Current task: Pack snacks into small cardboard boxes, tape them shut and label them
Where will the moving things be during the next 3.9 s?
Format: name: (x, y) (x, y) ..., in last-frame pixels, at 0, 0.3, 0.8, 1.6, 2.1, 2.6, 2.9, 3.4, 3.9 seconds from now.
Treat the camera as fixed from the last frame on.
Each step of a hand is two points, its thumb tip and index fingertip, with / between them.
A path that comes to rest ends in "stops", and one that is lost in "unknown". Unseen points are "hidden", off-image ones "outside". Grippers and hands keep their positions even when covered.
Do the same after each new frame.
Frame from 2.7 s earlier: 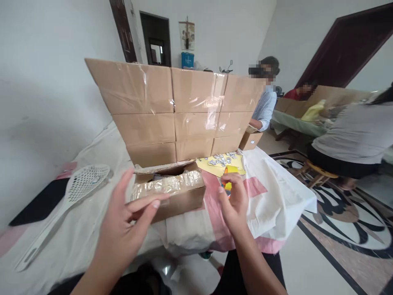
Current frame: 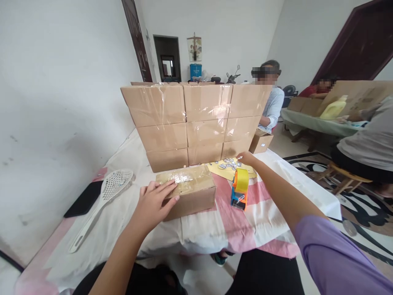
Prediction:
small blue and white label sticker: hidden hidden (237, 153) (213, 192) (211, 189) (210, 189) (210, 189) (211, 190) (208, 189)
left hand: (177, 196)/(178, 184) (176, 196)/(178, 185) (176, 196)/(178, 186) (170, 196)/(171, 187) (171, 194)/(174, 185) stops
right hand: (236, 158)/(237, 158) (231, 161)/(233, 161) (235, 151)/(236, 152) (214, 189)/(213, 192) (213, 192)/(211, 192) (213, 191)/(209, 191) (211, 190)/(208, 192) (214, 190)/(212, 190) (210, 191)/(206, 196)

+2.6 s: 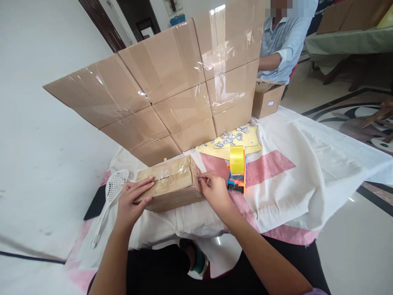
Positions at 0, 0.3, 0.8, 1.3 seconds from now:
right hand: (203, 180)/(198, 181) (199, 181)/(195, 183) (201, 181)/(200, 180) (197, 182)/(193, 188)

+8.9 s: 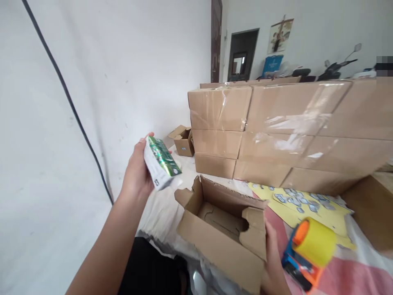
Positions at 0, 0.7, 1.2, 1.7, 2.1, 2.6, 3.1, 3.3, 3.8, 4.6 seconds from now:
small cardboard box with torn flaps: (222, 229) (221, 235) (219, 225) (215, 230) (216, 225) (216, 222) (223, 221) (223, 225) (226, 227) (225, 215)
green and white snack pack: (161, 162) (218, 203) (226, 208) (221, 215) (218, 215) (225, 219) (225, 219) (225, 219) (225, 219) hidden
left hand: (146, 137)/(154, 135) (199, 187)/(198, 181) (195, 216)/(198, 223) (191, 228)/(189, 238) (192, 223)/(193, 232) (175, 189)/(182, 183) (184, 200)/(190, 191) (197, 209)/(201, 204) (220, 272)/(230, 228) (235, 229)/(225, 202)
right hand: (241, 243)/(257, 214) (214, 223)/(208, 194) (224, 223)/(224, 217) (224, 230)/(218, 215) (216, 221)/(207, 202) (269, 209)/(273, 189) (254, 195)/(256, 197) (259, 201)/(257, 197) (266, 213)/(263, 203) (324, 230)/(309, 237)

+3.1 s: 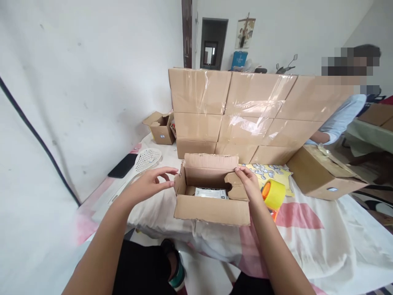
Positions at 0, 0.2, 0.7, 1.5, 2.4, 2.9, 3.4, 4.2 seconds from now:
tape dispenser with yellow roll: (272, 199) (272, 199) (272, 199) (273, 203) (275, 204) (277, 214) (278, 216) (273, 201)
small cardboard box with torn flaps: (212, 193) (213, 196) (216, 197) (214, 189) (221, 182) stops
left hand: (175, 181)/(179, 173) (188, 187)/(191, 183) (214, 231)/(219, 196) (223, 197)/(211, 179) (236, 190)/(235, 176) (264, 241)/(259, 220) (275, 248)/(275, 227) (268, 226)/(259, 221)
right hand: (235, 168)/(236, 170) (240, 172)/(237, 170) (245, 180)/(242, 173) (280, 185)/(271, 193) (282, 193)/(269, 194) (284, 201)/(269, 204) (291, 197)/(273, 203) (289, 191)/(278, 203)

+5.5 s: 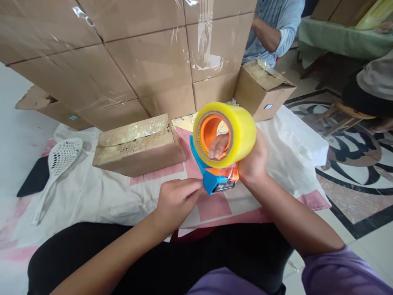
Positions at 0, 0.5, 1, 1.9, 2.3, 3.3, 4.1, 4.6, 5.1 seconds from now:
strip of clear tape: (203, 185) (166, 154) (141, 148) (181, 166) (182, 161) (94, 139) (121, 137) (128, 137) (128, 137)
left hand: (203, 189)/(207, 201) (161, 154)/(162, 153) (135, 145)/(137, 143) (175, 167)/(175, 164) (170, 167)/(168, 162) (35, 141)/(49, 142) (117, 148)/(99, 126) (110, 144)/(105, 129) (110, 134)/(108, 129)

